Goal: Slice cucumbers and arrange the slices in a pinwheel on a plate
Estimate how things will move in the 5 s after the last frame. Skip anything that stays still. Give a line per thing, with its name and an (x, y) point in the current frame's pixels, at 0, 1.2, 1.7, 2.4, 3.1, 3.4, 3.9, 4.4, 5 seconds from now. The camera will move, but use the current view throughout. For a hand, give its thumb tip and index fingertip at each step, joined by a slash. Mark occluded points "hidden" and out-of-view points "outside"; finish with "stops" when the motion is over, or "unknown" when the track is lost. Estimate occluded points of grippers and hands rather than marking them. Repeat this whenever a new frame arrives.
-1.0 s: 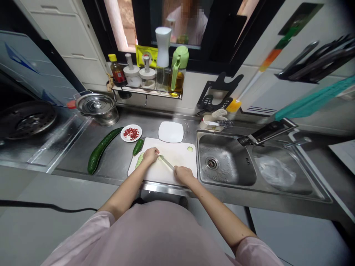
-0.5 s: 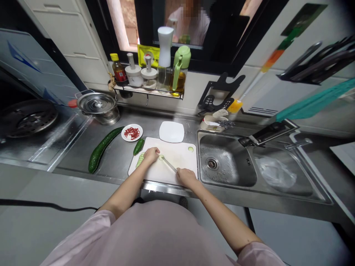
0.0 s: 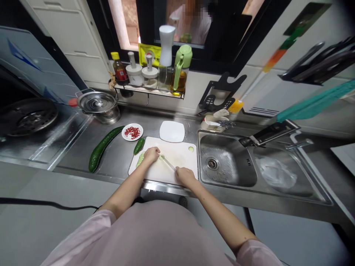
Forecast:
cleaver with black handle: (172, 168) (178, 171) (180, 172) (177, 169) (177, 168) (186, 166) (194, 163) (195, 162) (196, 161)
thin cucumber slices: (161, 157) (161, 157) (163, 158) (140, 167) (138, 167) (138, 169) (138, 169) (138, 169) hidden
left hand: (158, 155)/(159, 153) (158, 155)/(159, 153) (161, 157)/(161, 155) (138, 167)/(138, 166) (136, 166)/(137, 165) (137, 162)/(137, 160) (157, 167)/(157, 165) (164, 158)/(165, 156) (162, 139)/(161, 136)
right hand: (178, 172)/(177, 172) (182, 176)/(183, 176) (182, 176)/(184, 176) (181, 174)/(183, 175) (181, 174)/(183, 174) (187, 168)/(188, 169) (193, 161)/(194, 162) (194, 162)/(199, 162) (196, 145)/(198, 145)

